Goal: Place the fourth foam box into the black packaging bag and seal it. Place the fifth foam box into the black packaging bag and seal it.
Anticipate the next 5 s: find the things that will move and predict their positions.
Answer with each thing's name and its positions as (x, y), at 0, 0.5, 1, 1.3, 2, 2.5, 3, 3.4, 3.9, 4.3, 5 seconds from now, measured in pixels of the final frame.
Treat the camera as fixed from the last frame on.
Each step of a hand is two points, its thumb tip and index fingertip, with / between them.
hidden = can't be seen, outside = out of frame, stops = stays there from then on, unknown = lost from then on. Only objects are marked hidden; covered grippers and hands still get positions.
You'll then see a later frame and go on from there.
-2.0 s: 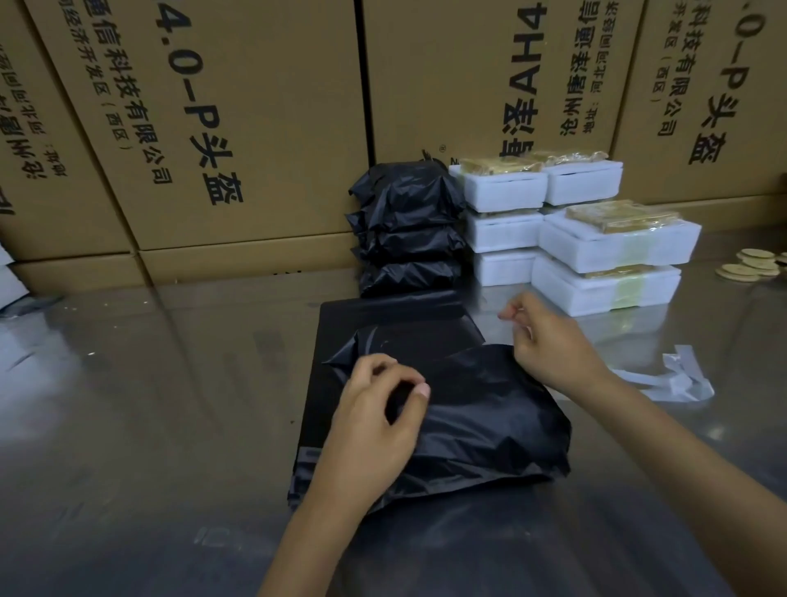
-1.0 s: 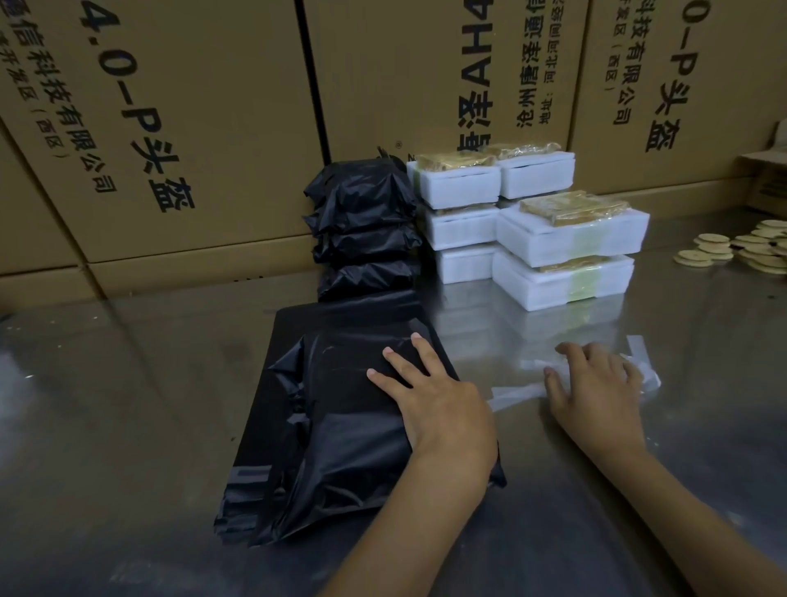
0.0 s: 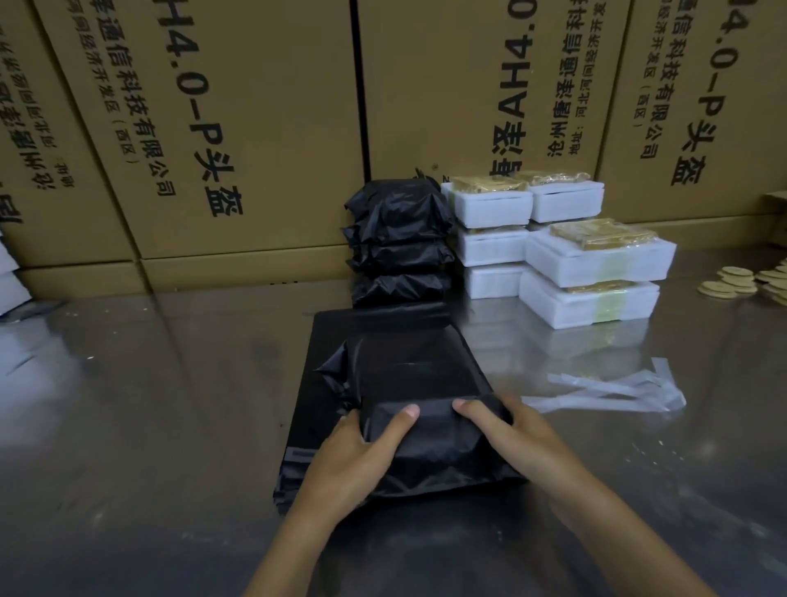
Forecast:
filled black mailer bag: (418, 400) (352, 284) (306, 288) (324, 281) stops
white foam box with wooden stand taped on top: (600, 252) (600, 252) (600, 252) (600, 252) (600, 252) (600, 252) (600, 252) (600, 252) (590, 262) (586, 260) (509, 263)
left hand: (415, 399)/(391, 401) (361, 379)/(337, 325) (271, 309)/(270, 291) (297, 306)/(288, 297) (305, 318)/(285, 312) (393, 363)/(384, 351) (446, 376)/(446, 370) (481, 344)/(484, 346) (565, 252)/(556, 265) (593, 246)/(582, 267) (525, 275)/(516, 280)
right hand: (458, 393)/(466, 397) (384, 287)/(404, 256) (328, 309)/(340, 283) (354, 304)/(356, 306) (341, 330)/(342, 322) (408, 371)/(397, 373) (490, 373)/(475, 380) (502, 367)/(489, 372) (559, 348)/(539, 338) (563, 345)/(541, 335) (558, 298)/(531, 286)

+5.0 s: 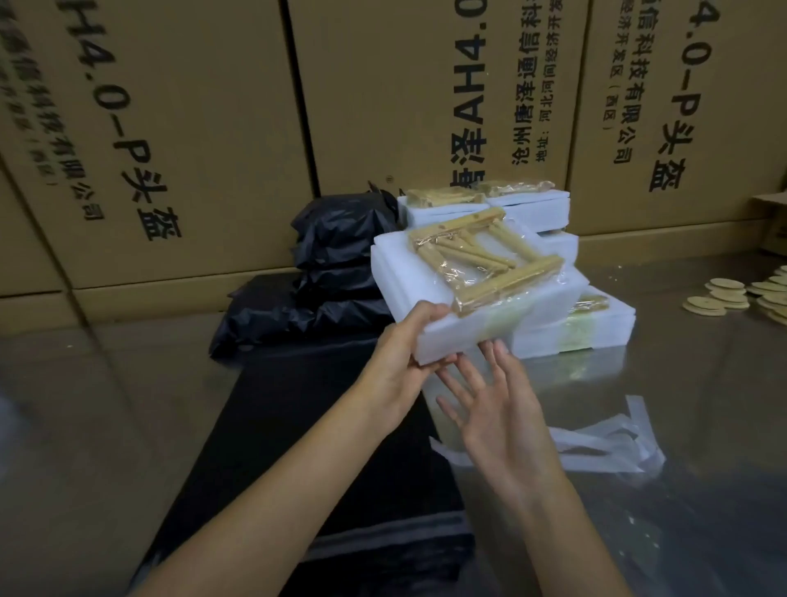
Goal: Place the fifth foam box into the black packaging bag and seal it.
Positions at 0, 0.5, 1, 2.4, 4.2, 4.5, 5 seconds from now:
white foam box with wooden stand taped on top: (477, 281) (413, 308) (384, 398) (434, 380) (437, 446) (447, 429) (428, 417)
black mailer bag: (307, 437) (307, 437) (307, 437) (291, 454) (273, 420) (264, 416) (266, 389)
left hand: (449, 310)/(450, 313) (369, 402)/(355, 358) (265, 431)/(287, 406) (205, 515)/(217, 525) (259, 474)/(236, 388) (244, 489)/(254, 387) (306, 487)/(271, 397)
right hand: (488, 340)/(464, 321) (378, 343)/(364, 332) (348, 420)/(333, 420) (396, 416)/(393, 398) (447, 431)/(405, 442) (471, 424)/(427, 425) (371, 435)/(404, 429)

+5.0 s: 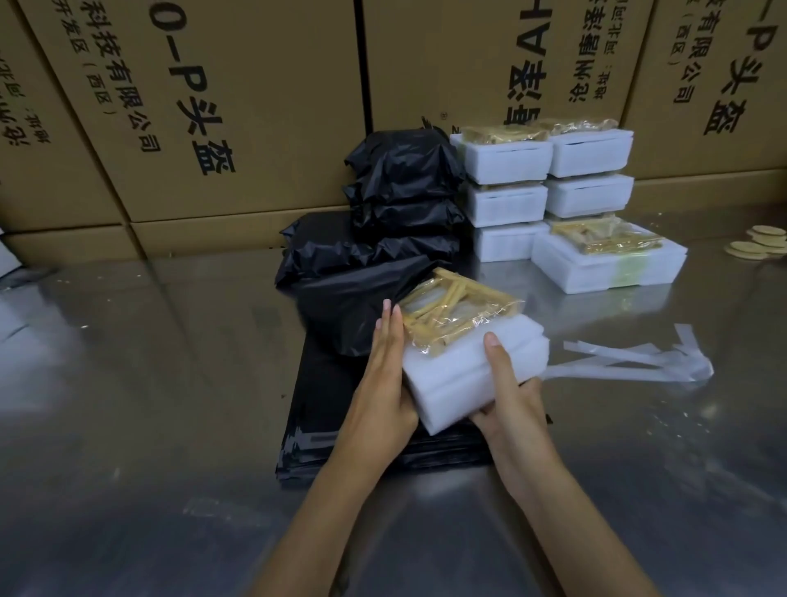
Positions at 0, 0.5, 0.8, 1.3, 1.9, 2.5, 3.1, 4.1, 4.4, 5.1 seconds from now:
white foam box with wooden stand taped on top: (467, 351) (423, 359) (407, 369) (407, 369) (414, 381) (443, 357) (454, 333) (439, 329) (449, 331) (433, 347)
black mailer bag: (354, 310) (371, 297) (403, 279) (448, 288) (487, 307) (398, 294) (404, 276) (407, 272) (423, 286) (425, 289)
left hand: (414, 383)/(393, 305) (335, 354)/(355, 329) (372, 307)/(379, 286) (403, 265)/(405, 260) (473, 300)/(469, 307) (354, 331)/(361, 339) (388, 336)/(391, 329) (421, 381)/(429, 397) (431, 395)/(434, 418) (359, 346)/(378, 314)
right hand: (484, 336)/(492, 341) (469, 349)/(459, 365) (442, 388)/(439, 392) (443, 394)/(442, 396) (448, 379)/(444, 389) (489, 355)/(470, 370) (500, 351)/(473, 356) (472, 357)/(445, 358) (479, 352)/(467, 348) (456, 382)/(493, 353)

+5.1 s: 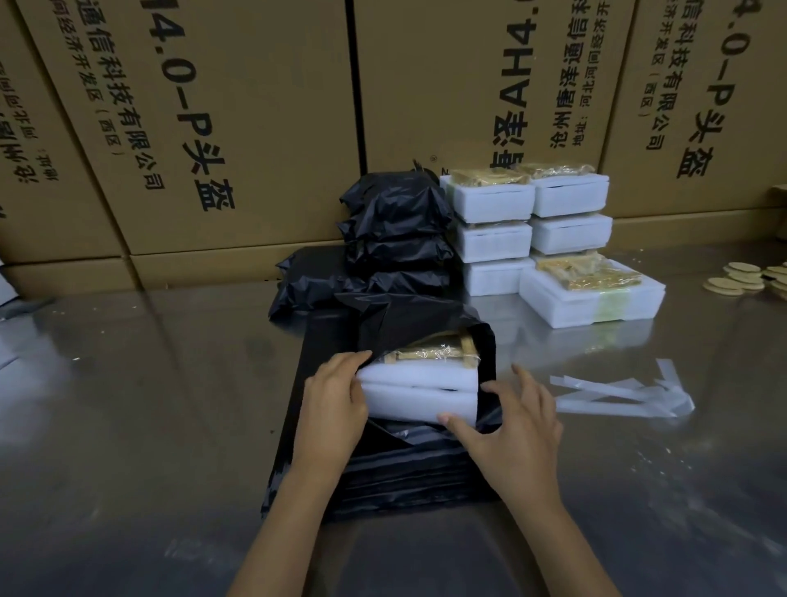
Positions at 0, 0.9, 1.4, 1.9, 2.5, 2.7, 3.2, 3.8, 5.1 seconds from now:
black mailer bag: (412, 326) (401, 338) (412, 344) (411, 353) (415, 371) (419, 365) (416, 362) (407, 379) (410, 374)
left hand: (348, 381)/(368, 349) (427, 422)/(438, 416) (436, 396)/(434, 388) (444, 399)/(444, 426) (390, 417)/(400, 430) (394, 422)/(400, 442) (391, 414)/(398, 432) (358, 437)/(373, 436) (394, 379)/(363, 348)
right hand: (443, 417)/(480, 388) (492, 409)/(489, 403) (499, 417)/(497, 429) (507, 417)/(510, 432) (509, 405)/(517, 397) (488, 408)/(504, 379) (525, 447)/(499, 442) (524, 435)/(503, 441) (435, 380)/(459, 387)

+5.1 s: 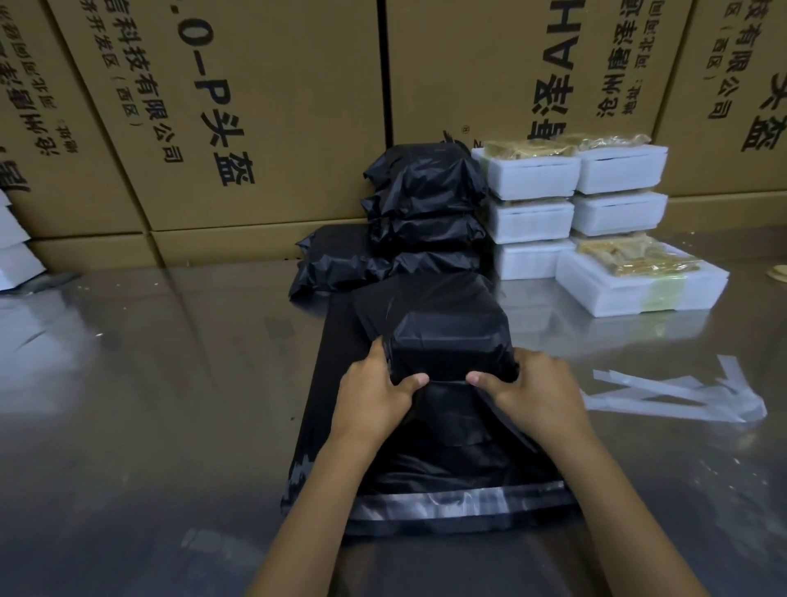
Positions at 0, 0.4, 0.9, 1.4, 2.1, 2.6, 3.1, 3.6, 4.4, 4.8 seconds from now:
black mailer bag: (440, 363) (434, 392) (435, 392) (435, 395) (429, 397) (433, 415) (431, 429) (430, 431) (439, 423) (428, 429)
white adhesive backing strip: (455, 503) (441, 594) (443, 588) (432, 555) (426, 536) (433, 585) (419, 575) hidden hidden hidden
left hand: (423, 368)/(389, 333) (421, 409)/(378, 350) (436, 426)/(371, 332) (428, 414)/(373, 334) (419, 409)/(362, 340) (408, 435)/(375, 362) (313, 521)/(357, 452) (323, 426)/(338, 433) (354, 378)/(344, 410) (353, 387)/(342, 419)
right hand: (468, 371)/(494, 379) (461, 387)/(492, 355) (444, 423)/(490, 328) (456, 416)/(483, 355) (458, 404)/(488, 357) (480, 427)/(492, 384) (561, 512)/(514, 460) (552, 441)/(531, 426) (539, 396)/(546, 420) (474, 337)/(471, 306)

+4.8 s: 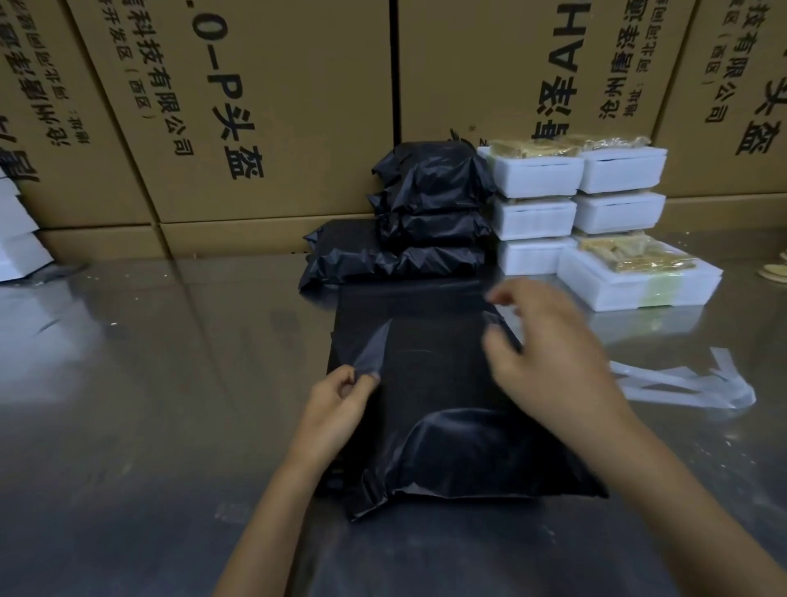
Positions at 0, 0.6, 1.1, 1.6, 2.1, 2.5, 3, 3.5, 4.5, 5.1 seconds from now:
black mailer bag: (443, 412) (455, 411) (455, 409) (454, 411) (453, 411) (455, 410) (451, 407) (445, 408) (444, 406) (472, 397)
white adhesive backing strip: hidden hidden (372, 369) (369, 366) (362, 372) (357, 371) (361, 349) (365, 329) (435, 324) (530, 348)
left hand: (371, 373)/(361, 402) (347, 376)/(339, 379) (357, 369)/(340, 359) (348, 371)/(351, 373) (347, 378)/(347, 378) (354, 375)/(353, 379) (361, 363)/(361, 361) (342, 349)/(327, 359) (371, 392)/(353, 391) (481, 387)/(458, 342)
right hand: (492, 324)/(488, 296) (349, 361)/(350, 370) (360, 365)/(350, 365) (354, 364)/(355, 361) (348, 385)/(350, 367) (357, 378)/(361, 379) (357, 349)/(352, 356) (365, 322)/(368, 334) (462, 275)/(449, 286) (521, 321)/(528, 321)

